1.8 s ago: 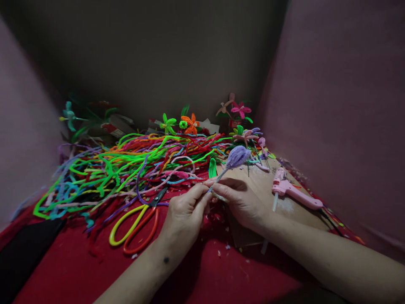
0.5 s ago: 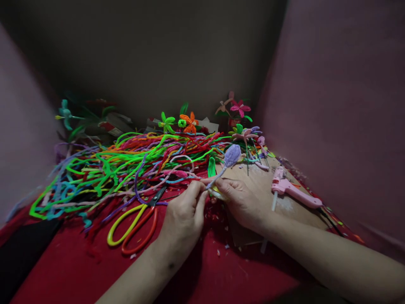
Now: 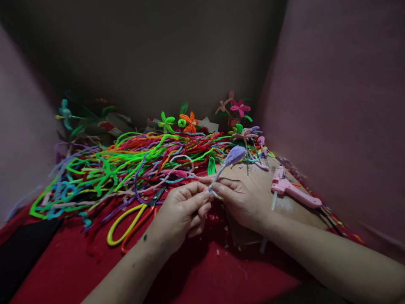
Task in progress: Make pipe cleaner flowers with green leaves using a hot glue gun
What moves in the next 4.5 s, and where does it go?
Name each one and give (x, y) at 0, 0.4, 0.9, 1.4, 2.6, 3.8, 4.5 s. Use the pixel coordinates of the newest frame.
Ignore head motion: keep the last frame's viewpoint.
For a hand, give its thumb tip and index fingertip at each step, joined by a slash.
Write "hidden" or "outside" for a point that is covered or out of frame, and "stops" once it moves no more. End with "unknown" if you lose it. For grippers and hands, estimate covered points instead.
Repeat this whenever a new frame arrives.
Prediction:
purple pipe cleaner flower: (234, 156) (237, 153) (232, 153) (228, 154) (241, 159) (232, 153) (259, 166)
left hand: (212, 190)/(211, 196) (213, 191)/(215, 199) (210, 191)/(209, 202) (214, 190)/(213, 202) (215, 195)/(216, 205) (212, 195)/(217, 206) (236, 206)/(231, 212)
right hand: (212, 185)/(200, 178) (214, 185)/(205, 181) (210, 189)/(200, 181) (211, 188)/(202, 187) (211, 193)/(201, 179) (211, 191)/(200, 185) (234, 203)/(220, 200)

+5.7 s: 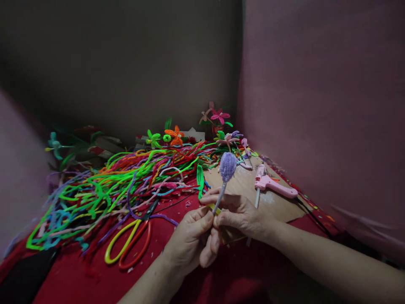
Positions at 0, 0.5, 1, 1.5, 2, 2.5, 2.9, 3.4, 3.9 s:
purple pipe cleaner flower: (228, 167) (234, 171) (244, 174) (235, 169) (234, 173) (235, 175) (238, 181) (233, 178) (225, 175)
yellow tape roll: (216, 210) (218, 211) (228, 228) (227, 220) (229, 215) (235, 206) (236, 209) (237, 209) (224, 213)
left hand: (215, 210)/(218, 245) (216, 216)/(221, 236) (221, 215)/(221, 222) (218, 209)/(220, 216) (223, 217)/(224, 221) (218, 216)/(219, 220) (218, 202)/(208, 187) (233, 186)/(228, 175) (227, 183)/(222, 172)
right hand: (216, 219)/(201, 204) (217, 221)/(206, 207) (218, 209)/(213, 205) (216, 206)/(210, 196) (217, 207)/(213, 197) (230, 183)/(228, 179) (230, 192)/(225, 176) (237, 192)/(227, 168) (277, 184)/(270, 164)

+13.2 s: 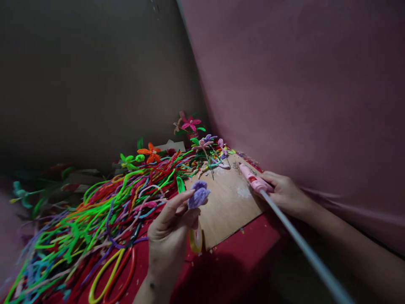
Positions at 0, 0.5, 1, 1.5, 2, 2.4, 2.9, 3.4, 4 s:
purple pipe cleaner flower: (199, 195) (192, 194) (203, 200) (207, 201) (208, 201) (205, 205) (198, 206) (188, 203) (187, 203)
yellow tape roll: (196, 239) (189, 247) (197, 250) hidden hidden hidden hidden hidden hidden
left hand: (197, 209)/(189, 192) (192, 206)/(181, 195) (202, 213)/(197, 202) (204, 214)/(204, 200) (198, 220)/(203, 195) (201, 219)/(203, 193) (196, 217)/(191, 197) (186, 213)/(184, 196) (187, 214)/(182, 198)
right hand: (254, 188)/(256, 190) (258, 184)/(255, 180) (209, 211)/(202, 185) (208, 206)/(205, 191) (210, 205)/(207, 196) (207, 207)/(205, 201) (199, 207)/(196, 205) (185, 205)/(179, 206) (181, 207)/(179, 204)

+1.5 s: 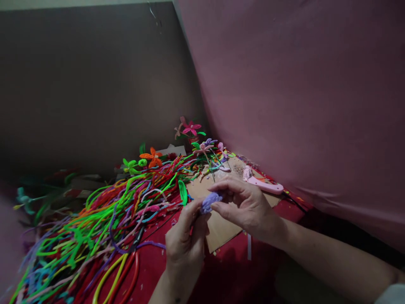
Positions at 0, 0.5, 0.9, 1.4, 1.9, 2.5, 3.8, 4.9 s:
purple pipe cleaner flower: (211, 203) (212, 202) (209, 206) (202, 207) (193, 205) (192, 204) (149, 204) (158, 195)
left hand: (207, 215)/(208, 202) (202, 222)/(207, 196) (205, 220)/(206, 194) (201, 218)/(196, 198) (191, 215)/(189, 198) (192, 215)/(187, 200) (163, 205)/(150, 197) (168, 194)/(161, 193)
right hand: (212, 207)/(208, 192) (214, 206)/(211, 197) (212, 208)/(209, 202) (204, 208)/(201, 206) (190, 206)/(185, 207) (186, 208)/(185, 206) (185, 203)/(190, 205) (168, 255)/(176, 250)

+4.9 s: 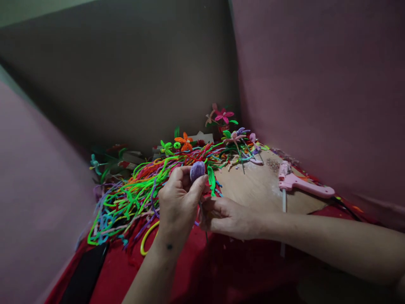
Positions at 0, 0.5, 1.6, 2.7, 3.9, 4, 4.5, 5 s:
purple pipe cleaner flower: (197, 173) (198, 174) (192, 195) (190, 202) (193, 199) (193, 199) (195, 199) (205, 175)
left hand: (207, 174)/(200, 172) (210, 177)/(197, 166) (191, 186)/(195, 178) (189, 209)/(193, 199) (188, 205)/(196, 198) (188, 206)/(196, 197) (191, 210)/(190, 185) (167, 179)/(167, 178)
right hand: (205, 227)/(212, 225) (208, 218)/(216, 222) (215, 243)/(226, 245) (214, 217)/(223, 222) (213, 212)/(220, 219) (214, 212)/(220, 219) (214, 211)/(219, 217) (213, 207)/(221, 219)

